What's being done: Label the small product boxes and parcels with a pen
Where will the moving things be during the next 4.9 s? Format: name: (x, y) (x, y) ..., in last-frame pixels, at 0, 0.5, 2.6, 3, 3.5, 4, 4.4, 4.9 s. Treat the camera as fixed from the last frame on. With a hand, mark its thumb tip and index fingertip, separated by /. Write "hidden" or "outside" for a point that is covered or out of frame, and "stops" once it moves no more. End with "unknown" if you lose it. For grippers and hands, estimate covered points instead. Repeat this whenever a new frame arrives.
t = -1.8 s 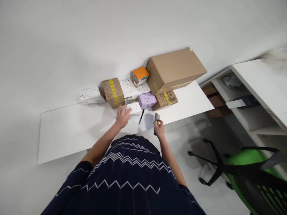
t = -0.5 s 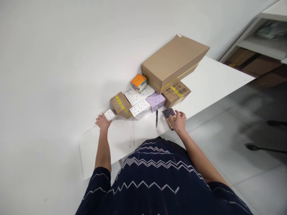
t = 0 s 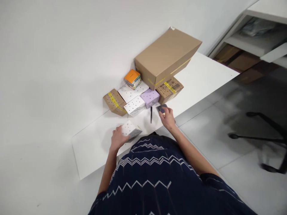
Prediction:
white dotted Super Meal box: (130, 130) (138, 119) (128, 129) (135, 123) (137, 122) (137, 121) (140, 118) (139, 118)
black pen: (151, 115) (151, 115) (151, 115) (151, 115) (151, 115) (151, 114) (166, 116) (156, 115)
left hand: (129, 135)/(123, 127) (136, 126)/(128, 117) unknown
right hand: (160, 112)/(162, 107) (149, 113)/(148, 114) (143, 124)/(139, 117) (149, 116)/(145, 116) (153, 117)/(153, 118) (152, 118)/(154, 119) (161, 117)/(163, 117) (150, 112)/(149, 111)

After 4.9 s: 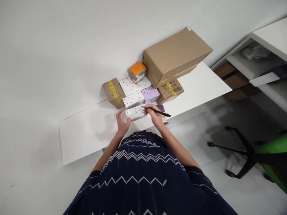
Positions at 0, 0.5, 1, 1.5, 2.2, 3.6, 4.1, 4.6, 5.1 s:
white dotted Super Meal box: (135, 113) (135, 112) (135, 112) (135, 112) (136, 112) (136, 112) (128, 111) stops
smartphone with patterned case: (163, 114) (163, 114) (163, 114) (163, 114) (163, 114) (162, 113) (142, 123) stops
black pen: (157, 111) (142, 116) (140, 116) (140, 115) (149, 112) stops
left hand: (131, 118)/(126, 112) (136, 120)/(136, 119) (135, 120)/(137, 119) (135, 120)/(136, 119) (134, 119)/(135, 118) stops
right hand: (148, 109)/(146, 108) (136, 116)/(137, 116) (137, 116)/(137, 117) (137, 116)/(138, 117) (148, 119)/(149, 120) (169, 110)/(156, 110) (146, 116)/(135, 121) stops

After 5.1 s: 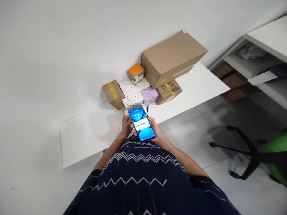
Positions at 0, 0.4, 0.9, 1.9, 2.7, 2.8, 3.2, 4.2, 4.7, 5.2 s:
white dotted Super Meal box: (127, 112) (130, 113) (136, 113) (100, 113) (99, 104) stops
white dotted Super Meal box: (133, 100) (133, 100) (133, 100) (133, 100) (133, 100) (133, 100) (134, 102) (132, 113) stops
smartphone with patterned case: (142, 124) (146, 121) (164, 115) (158, 113) (160, 113) stops
left hand: (134, 121)/(134, 121) (133, 120)/(135, 119) (135, 120)/(130, 111) (102, 119)/(91, 116) (122, 110)/(122, 103) (129, 109)/(125, 101) (131, 109)/(127, 102) (138, 118)/(134, 105) (126, 126)/(118, 114) (127, 122)/(121, 113)
right hand: (145, 117)/(135, 120) (150, 115)/(139, 117) (161, 116)/(164, 114) (155, 117)/(159, 112) (154, 115)/(154, 114) (151, 117)/(150, 117) (150, 119)/(149, 119) (150, 119)/(148, 120) (143, 113)/(142, 112) (141, 113)/(139, 114)

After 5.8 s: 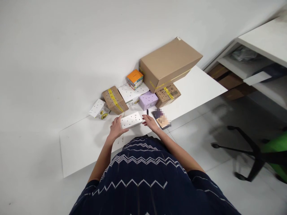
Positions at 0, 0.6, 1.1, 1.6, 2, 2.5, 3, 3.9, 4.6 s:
white dotted Super Meal box: (131, 120) (135, 117) (136, 116) (135, 117) (136, 116) (134, 115) (134, 116) (136, 117) hidden
black pen: (148, 113) (148, 113) (148, 113) (148, 117) (162, 114) (133, 113) (119, 115) (125, 108) (145, 122)
left hand: (129, 129)/(122, 116) (135, 124)/(130, 113) (139, 121)/(133, 109) (132, 126)/(126, 115) (136, 124)/(128, 113) (136, 118)/(137, 118) stops
right hand: (144, 116)/(141, 116) (144, 115)/(143, 115) (149, 119)/(147, 119) (148, 122)/(149, 123) (160, 113)/(159, 113) (137, 114)/(137, 114) (137, 114)/(136, 115) (143, 111)/(143, 112) (152, 122)/(153, 121)

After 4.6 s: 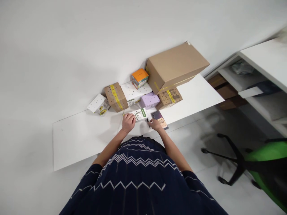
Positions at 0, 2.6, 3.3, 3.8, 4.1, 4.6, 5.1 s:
white dotted Super Meal box: hidden hidden hidden hidden (138, 116) (136, 118) (105, 118)
smartphone with patterned case: (160, 120) (141, 130) (141, 130) (147, 124) (160, 116) (155, 116) (154, 116)
right hand: (149, 123)/(151, 122) (147, 123)/(132, 128) (147, 124)/(131, 127) (153, 120)/(142, 117) (158, 120)/(160, 115) (153, 120)/(156, 115) (154, 120)/(156, 116)

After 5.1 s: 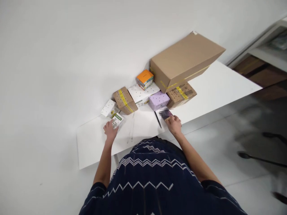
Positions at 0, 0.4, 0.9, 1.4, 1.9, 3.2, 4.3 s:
white dotted Super Meal box: (116, 121) (114, 114) (113, 116) stops
dotted brown parcel with yellow tape: (125, 101) (125, 101) (124, 100) (123, 108) (137, 116) (140, 118) (139, 121)
left hand: (117, 127)/(112, 120) (113, 118)/(111, 113) (132, 99)/(123, 93) (125, 113)/(115, 101) (123, 127)/(117, 112) (139, 125)/(138, 120) (119, 123)/(124, 125)
right hand: (167, 120)/(169, 116) (169, 120)/(171, 116) (166, 118)/(166, 114) (166, 119)/(165, 115) (157, 117)/(149, 118) (157, 121)/(159, 120) (156, 114)/(151, 119)

